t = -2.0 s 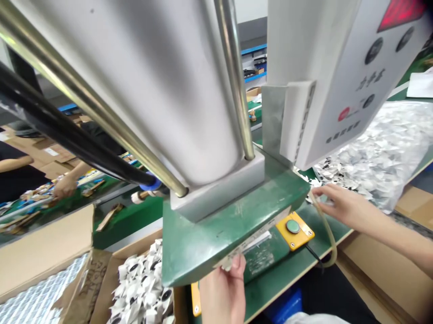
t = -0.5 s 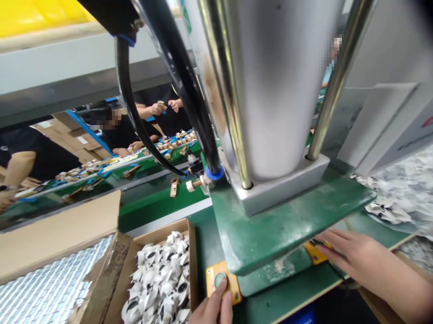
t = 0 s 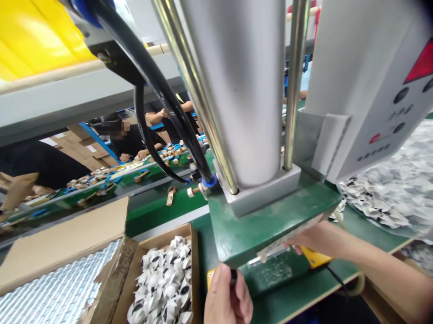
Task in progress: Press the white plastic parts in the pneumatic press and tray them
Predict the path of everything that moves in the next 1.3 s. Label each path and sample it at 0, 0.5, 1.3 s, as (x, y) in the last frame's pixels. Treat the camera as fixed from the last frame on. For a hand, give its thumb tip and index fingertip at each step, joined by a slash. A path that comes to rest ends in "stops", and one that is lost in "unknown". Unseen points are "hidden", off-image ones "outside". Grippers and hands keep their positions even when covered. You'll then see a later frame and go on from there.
stack of metal rings: (233, 278) (240, 307) hidden
left hand: (232, 263)/(241, 294) (226, 290)/(249, 293) (241, 250)/(239, 251)
right hand: (278, 237)/(286, 245) (244, 280)/(246, 276) (325, 296)/(322, 304)

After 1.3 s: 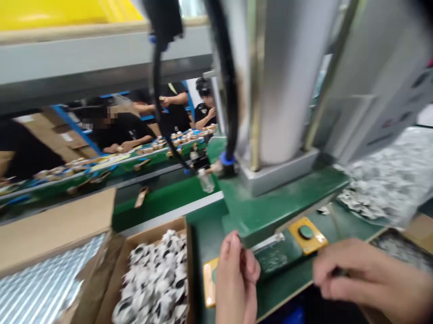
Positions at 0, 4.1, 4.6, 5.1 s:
left hand: (243, 239)/(241, 240) (215, 292)/(214, 274) (221, 295)/(224, 277) (223, 299)/(223, 275)
right hand: (326, 276)/(323, 285) (318, 242)/(307, 225) unknown

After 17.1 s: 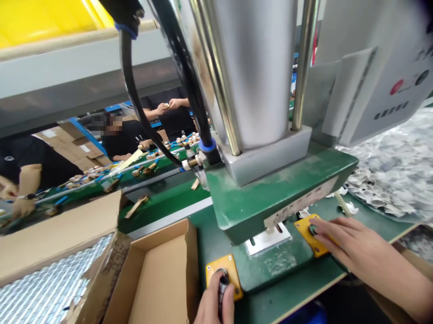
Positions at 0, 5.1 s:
right hand: (323, 242)/(312, 224) (277, 227)/(272, 215)

